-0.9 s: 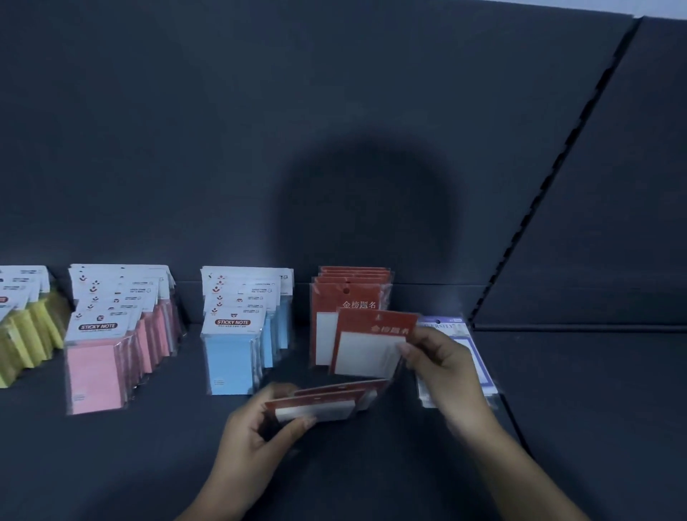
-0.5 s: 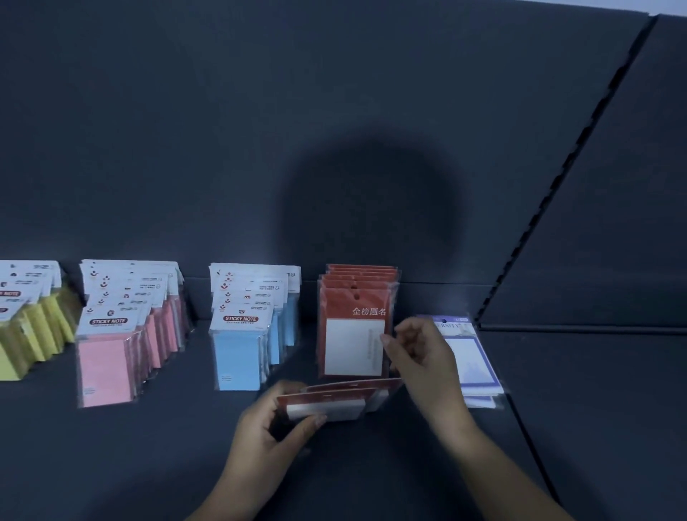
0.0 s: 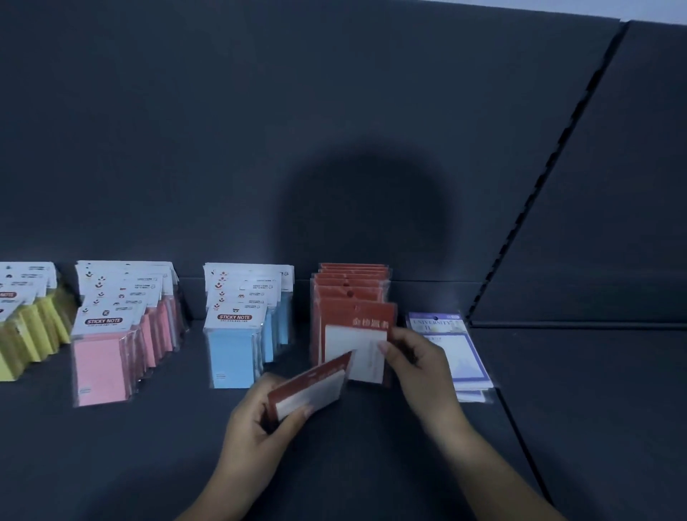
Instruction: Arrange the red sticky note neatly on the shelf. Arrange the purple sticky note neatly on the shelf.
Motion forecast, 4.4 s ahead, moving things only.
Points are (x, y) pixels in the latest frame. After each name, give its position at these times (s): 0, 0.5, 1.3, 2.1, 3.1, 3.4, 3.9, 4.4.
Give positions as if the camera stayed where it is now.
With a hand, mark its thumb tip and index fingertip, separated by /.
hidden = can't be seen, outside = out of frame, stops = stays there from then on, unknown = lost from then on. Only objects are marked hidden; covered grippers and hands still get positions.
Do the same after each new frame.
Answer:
red sticky note pack: (356, 342) (360, 328) hidden hidden hidden hidden hidden hidden
red sticky note pack: (311, 390) (325, 370) (352, 327) stops
stack of purple sticky note packs: (452, 356) (452, 356) (452, 356) (452, 356) (470, 377) (470, 385) (467, 383) (448, 334)
left hand: (314, 404)/(304, 392) (324, 383)/(316, 355) (345, 356)/(330, 301) (347, 366)/(304, 316) (454, 391)/(451, 364) (451, 398)/(442, 351) (454, 411)/(438, 345) (429, 366)/(418, 320)
right hand: (378, 343)/(371, 335) (370, 392)/(365, 371) (354, 359)/(378, 308) (359, 368)/(400, 321) (477, 393)/(497, 368) (475, 397)/(480, 360) (452, 413)/(469, 362) (451, 360)/(462, 337)

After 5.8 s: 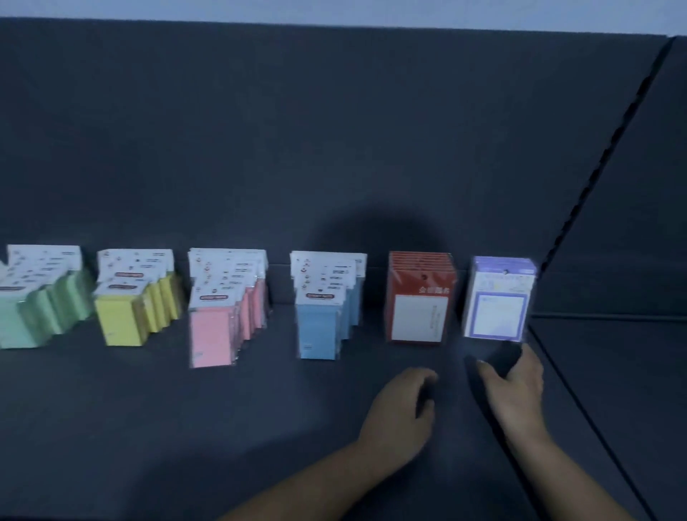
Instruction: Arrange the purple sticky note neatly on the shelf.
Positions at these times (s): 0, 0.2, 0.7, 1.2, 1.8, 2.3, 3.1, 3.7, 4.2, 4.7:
left hand: (429, 397)/(435, 373) (333, 391)/(346, 384) (222, 490)/(235, 458) (181, 510)/(179, 462) outside (126, 520)/(126, 453) (212, 346)/(204, 321) (204, 337)/(191, 301) (201, 337)/(188, 302) (200, 337)/(181, 303)
right hand: (474, 361)/(508, 348) (434, 362)/(457, 338) (370, 469)/(375, 412) (322, 506)/(323, 445) outside outside/(248, 458) (228, 345)/(266, 311) (228, 341)/(261, 304) (223, 345)/(256, 306) (222, 343)/(265, 308)

